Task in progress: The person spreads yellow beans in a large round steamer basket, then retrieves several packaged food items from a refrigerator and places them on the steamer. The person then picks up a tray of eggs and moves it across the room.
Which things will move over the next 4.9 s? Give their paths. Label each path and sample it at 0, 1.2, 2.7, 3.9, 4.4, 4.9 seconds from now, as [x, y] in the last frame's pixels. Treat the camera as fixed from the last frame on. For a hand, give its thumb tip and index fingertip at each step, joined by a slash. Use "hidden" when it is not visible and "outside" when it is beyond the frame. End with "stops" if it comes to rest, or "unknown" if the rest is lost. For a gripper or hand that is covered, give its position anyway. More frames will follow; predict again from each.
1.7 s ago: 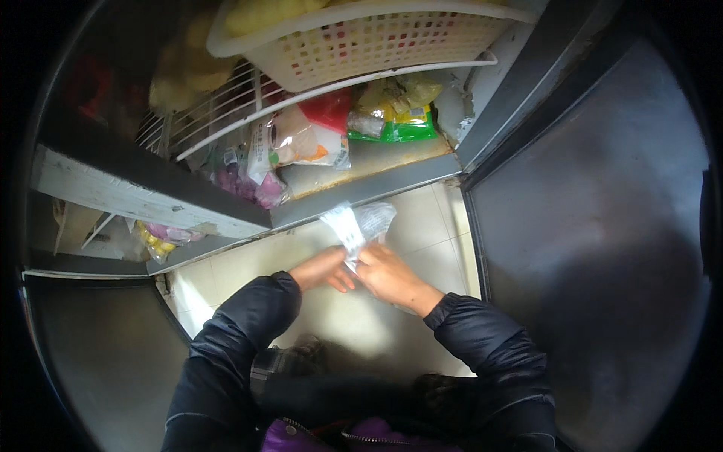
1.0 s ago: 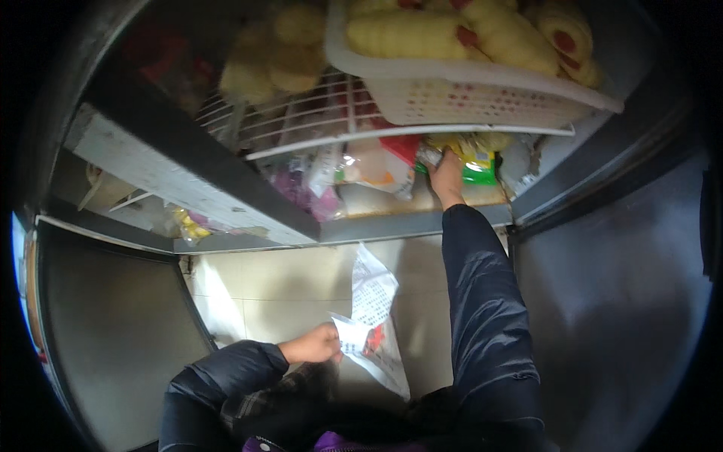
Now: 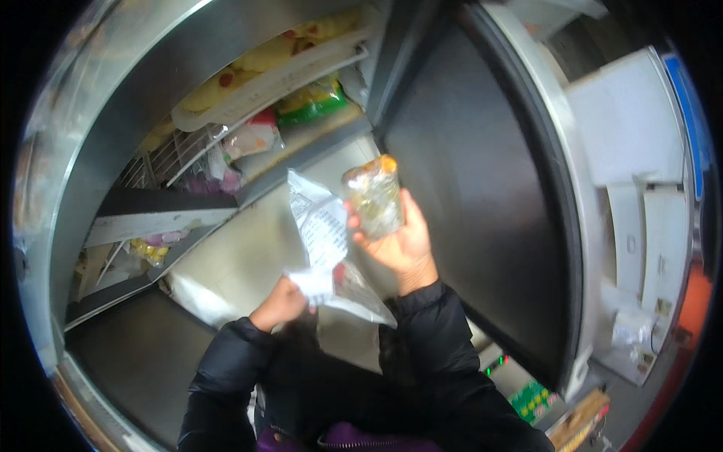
white and clear plastic bag with red print: [329, 254] outside [580, 450] [456, 308] [486, 319] [572, 385]
grey-green wrapped rice packet: [374, 198] outside [580, 445] stops
torn white plastic strip: hidden hidden outside hidden [495, 330] [559, 421]
left hand: [315, 289]/[327, 286] outside [596, 436]/[585, 447] [463, 320]/[459, 330] [443, 345]/[438, 353] [504, 400]/[484, 385]
right hand: [402, 192]/[358, 185] outside outside [424, 320]/[420, 312] [492, 325]/[490, 324] [555, 423]/[564, 413]

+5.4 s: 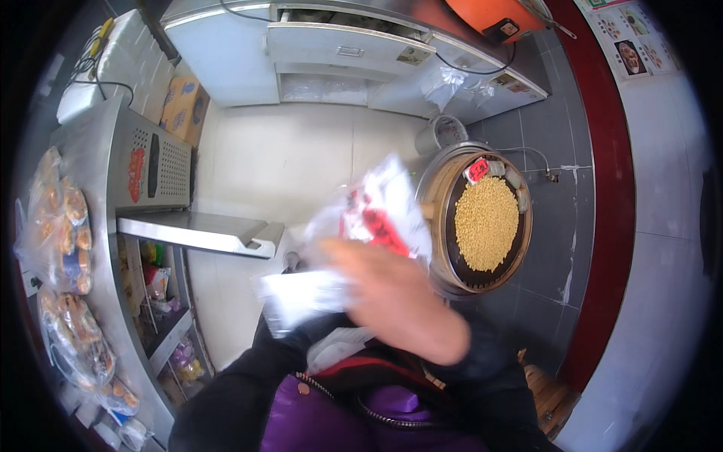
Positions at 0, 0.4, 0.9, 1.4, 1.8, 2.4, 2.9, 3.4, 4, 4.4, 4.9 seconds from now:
white and clear plastic bag with red print: [375, 217] [404, 206] [415, 202] [406, 194] [399, 200] [395, 197] [417, 193] [383, 226] [308, 250] [211, 360] [182, 359]
red and white food packet: hidden hidden [444, 210] [458, 189] [450, 197] [458, 194] [458, 194] [458, 194] [458, 194] [458, 194] hidden
red and white food packet: hidden hidden hidden hidden hidden hidden [383, 253] [459, 240] [451, 229] [451, 229] hidden
torn white plastic strip: [305, 298] [446, 273] [468, 230] [455, 184] [456, 187] [475, 161] [441, 259] [466, 243] [420, 222] [266, 327] hidden
left hand: [360, 227]/[377, 227] [361, 192]/[380, 191] [363, 198]/[375, 198] [342, 210]/[351, 210] [335, 224]/[345, 220] [346, 211]/[356, 206] [360, 178]/[371, 173] [324, 204]/[335, 200] [282, 224]/[298, 215] [219, 317]/[228, 301] [201, 348]/[204, 335]
right hand: [368, 282]/[350, 255] [432, 275]/[453, 251] [464, 235]/[455, 206] [453, 196]/[462, 204] [453, 196]/[460, 195] [466, 179]/[463, 175] [406, 258]/[400, 225] [459, 242]/[460, 239] [413, 240]/[413, 231] [252, 346]/[241, 328] [201, 349]/[199, 344]

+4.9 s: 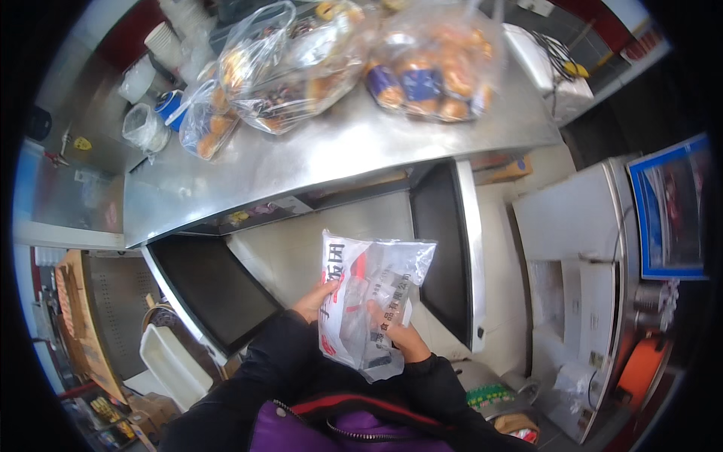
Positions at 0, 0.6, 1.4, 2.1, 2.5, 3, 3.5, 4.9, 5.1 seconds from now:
white and clear plastic bag with red print: [371, 299] [357, 205] [316, 171] [315, 175] [315, 175] [315, 175] [315, 175] hidden hidden
yellow and green food bag: [381, 165] [381, 165] [381, 165] [377, 164] [375, 169] [377, 193] [369, 198] [411, 260] [443, 278]
torn white plastic strip: hidden hidden hidden [392, 160] [394, 172] [396, 191] [381, 217] hidden hidden
left hand: [337, 281]/[349, 280] [352, 193]/[361, 193] [329, 175]/[327, 170] [349, 191]/[351, 184] [347, 190]/[344, 192] [363, 178]/[372, 181] [366, 196]/[363, 187] [373, 233]/[377, 227] [401, 252]/[412, 247]
right hand: [367, 305]/[366, 298] [361, 205]/[360, 204] [334, 152]/[332, 147] [382, 160]/[389, 164] [374, 162]/[378, 158] [381, 197]/[375, 190] [375, 204]/[371, 203] [412, 242]/[405, 237] [453, 270]/[446, 262]

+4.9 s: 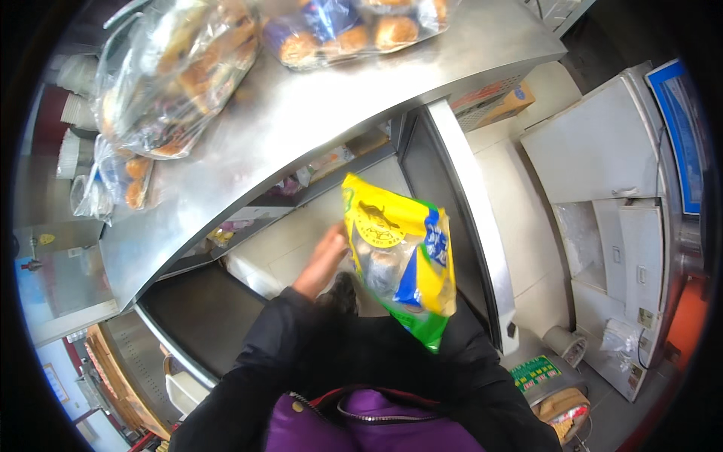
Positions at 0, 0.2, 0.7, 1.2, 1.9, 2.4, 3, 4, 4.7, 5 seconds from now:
yellow and green food bag: [400, 258] [433, 296] [558, 431] hidden hidden outside outside outside [524, 451] outside
dark wrapped sushi roll: hidden hidden hidden hidden hidden hidden outside hidden [514, 449] [514, 449]
torn white plastic strip: hidden hidden outside hidden hidden hidden outside outside outside [503, 450]
left hand: [340, 236]/[347, 224] [374, 261]/[393, 246] [494, 327]/[520, 300] [579, 409]/[585, 397] outside outside [527, 406]/[518, 416] [556, 427]/[546, 430] [539, 413]/[527, 415] [536, 416]/[524, 418]
right hand: [403, 227]/[394, 221] [458, 263]/[447, 252] outside/[606, 451] unknown

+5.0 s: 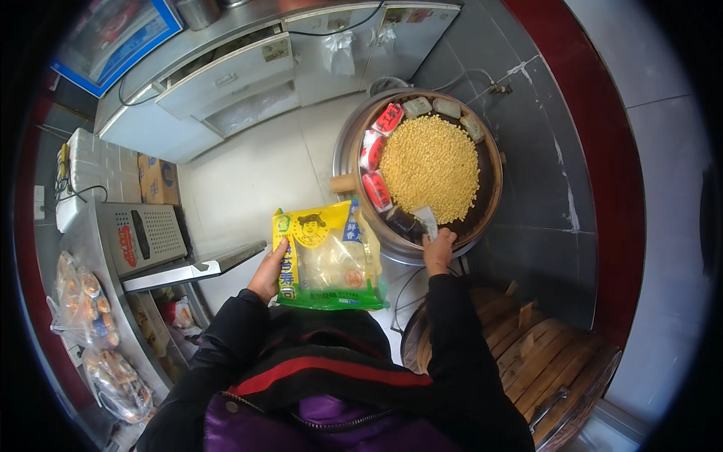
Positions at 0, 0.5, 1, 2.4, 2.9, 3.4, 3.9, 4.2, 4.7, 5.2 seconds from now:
yellow and green food bag: [328, 257] [334, 260] [356, 277] [343, 247] [351, 242] [376, 264] [338, 260] [318, 265] [310, 262] [222, 311]
dark wrapped sushi roll: hidden hidden hidden hidden hidden hidden [453, 229] [467, 227] [472, 221] hidden
torn white plastic strip: [427, 220] [442, 214] hidden [445, 229] [470, 220] [477, 225] [484, 230] [472, 214] [476, 198] hidden
left hand: [283, 239]/[298, 244] [280, 237]/[302, 241] [320, 246]/[335, 255] [294, 229]/[315, 231] [296, 222]/[317, 224] [335, 228]/[357, 236] [297, 239]/[310, 241] [273, 254]/[287, 256] [257, 272]/[273, 266] [194, 339]/[201, 328]
right hand: [425, 236]/[438, 235] [433, 227]/[434, 230] [356, 261]/[352, 254] [452, 234]/[459, 226] [456, 220]/[454, 211] [361, 277]/[359, 261] [457, 237]/[465, 225] [470, 223]/[478, 216] [463, 207]/[468, 201] [234, 287]/[241, 277]

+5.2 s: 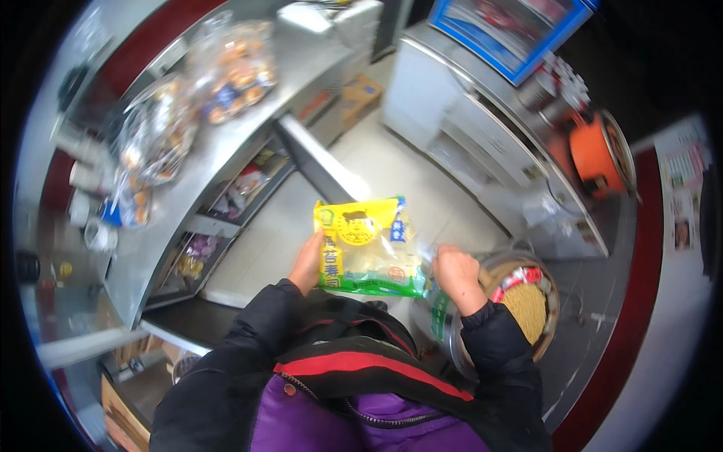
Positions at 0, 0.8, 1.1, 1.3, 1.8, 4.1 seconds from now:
yellow and green food bag: [368, 249] [218, 219] [131, 256] [118, 276] [118, 276] hidden
left hand: [320, 231]/[335, 233] [187, 246]/[197, 227] [129, 285]/[130, 269] [135, 294]/[142, 293] [220, 238]/[218, 243] [248, 211]/[246, 206]
right hand: [433, 260]/[442, 261] [255, 212]/[251, 182] [243, 261]/[240, 249] [252, 258]/[255, 252] [273, 210]/[274, 212] [258, 186]/[260, 179]

